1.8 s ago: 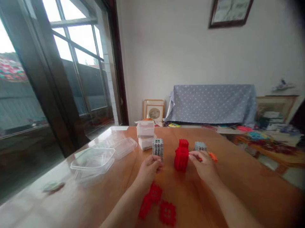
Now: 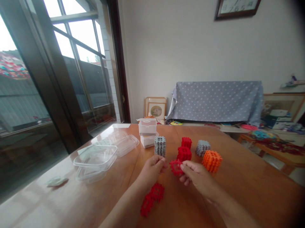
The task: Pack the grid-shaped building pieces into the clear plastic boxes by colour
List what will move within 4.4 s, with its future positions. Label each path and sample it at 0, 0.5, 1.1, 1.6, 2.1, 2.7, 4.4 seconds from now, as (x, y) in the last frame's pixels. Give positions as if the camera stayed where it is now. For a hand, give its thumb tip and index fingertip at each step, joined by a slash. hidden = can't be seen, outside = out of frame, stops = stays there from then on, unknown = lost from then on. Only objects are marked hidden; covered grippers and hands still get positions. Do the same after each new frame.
red grid piece: (177, 167) (175, 165) (171, 166) (169, 167) (170, 167) (184, 148) (184, 148)
left hand: (166, 160)/(166, 164) (172, 167)/(170, 167) (167, 161)/(164, 160) (166, 162)/(163, 162) (166, 161)/(163, 162) (164, 157)/(162, 160) (172, 183)/(178, 179)
right hand: (181, 165)/(179, 173) (183, 161)/(178, 161) (180, 170)/(178, 169) (179, 170)/(177, 171) (180, 173)/(179, 176) (192, 153)/(191, 152) unknown

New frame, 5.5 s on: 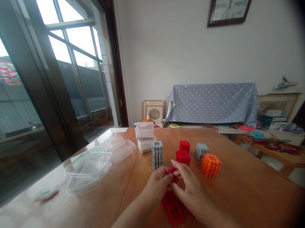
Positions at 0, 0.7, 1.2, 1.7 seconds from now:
red grid piece: (173, 171) (169, 167) (169, 167) (178, 159)
left hand: (176, 174)/(174, 174) (168, 169)/(168, 169) (168, 171)/(169, 169) (166, 163)/(173, 167)
right hand: (177, 182)/(172, 162) (178, 176)/(177, 171) (178, 173)/(177, 173) (186, 165)/(185, 166)

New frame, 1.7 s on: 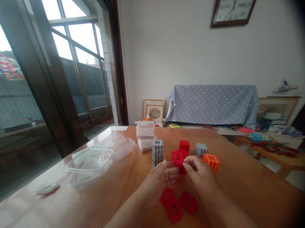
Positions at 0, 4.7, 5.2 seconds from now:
red grid piece: (178, 158) (182, 150) (182, 150)
left hand: (166, 161)/(173, 165) (185, 158)/(177, 148) (185, 160)/(178, 150)
right hand: (186, 164)/(185, 164) (199, 151)/(186, 151) (201, 152)/(190, 150)

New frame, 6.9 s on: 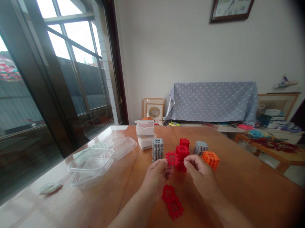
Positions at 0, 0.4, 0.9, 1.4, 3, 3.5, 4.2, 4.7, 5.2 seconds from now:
red grid piece: (172, 159) (172, 158) (178, 156) (183, 147) stops
red grid piece: (175, 208) (175, 208) (175, 208) (175, 208) (173, 198) (173, 173) (177, 166) (172, 164) (168, 161)
left hand: (168, 161)/(168, 164) (169, 161)/(168, 163) (170, 161)/(171, 162) (168, 162)/(167, 163) (169, 167)/(168, 167) (171, 166)/(170, 169) (173, 166)/(170, 165) (169, 162)/(171, 165) (165, 160)/(170, 160)
right hand: (186, 161)/(185, 164) (181, 164)/(179, 164) (186, 159)/(186, 162) (190, 149)/(190, 151) (172, 219)/(165, 190) (175, 181)/(170, 174) (183, 161)/(179, 160) (174, 170)/(173, 162) (177, 168)/(175, 166)

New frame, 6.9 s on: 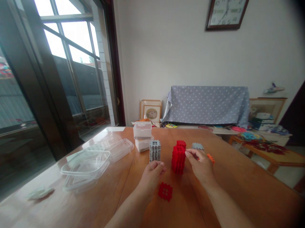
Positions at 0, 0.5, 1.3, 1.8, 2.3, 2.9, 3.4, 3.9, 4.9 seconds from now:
red grid piece: (165, 191) (165, 191) (167, 189) (167, 166) (169, 163) (168, 162) (180, 147) stops
left hand: (166, 164)/(164, 167) (166, 165)/(166, 169) (172, 201)/(170, 191) (165, 164)/(166, 161) (165, 167)/(165, 161) (166, 166)/(165, 162) (164, 163)/(164, 164) (164, 163)/(163, 165) (164, 165)/(163, 166)
right hand: (188, 153)/(186, 151) (188, 153)/(187, 153) (186, 158)/(184, 159) (170, 174)/(169, 164) (175, 171)/(176, 158) (176, 168)/(175, 169) (188, 151)/(187, 152) (188, 152)/(187, 152) (194, 151)/(189, 151)

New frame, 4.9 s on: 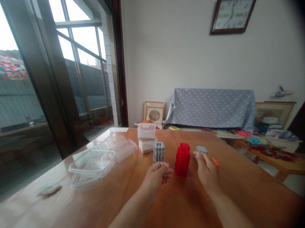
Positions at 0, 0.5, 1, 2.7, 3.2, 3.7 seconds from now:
left hand: (169, 167)/(168, 167) (177, 184)/(177, 184) (175, 188)/(176, 187) (139, 145)/(141, 141) (143, 137)/(145, 130) (143, 132)/(144, 131)
right hand: (199, 154)/(193, 153) (175, 174)/(178, 185) (174, 178)/(175, 187) (176, 188)/(177, 192) unknown

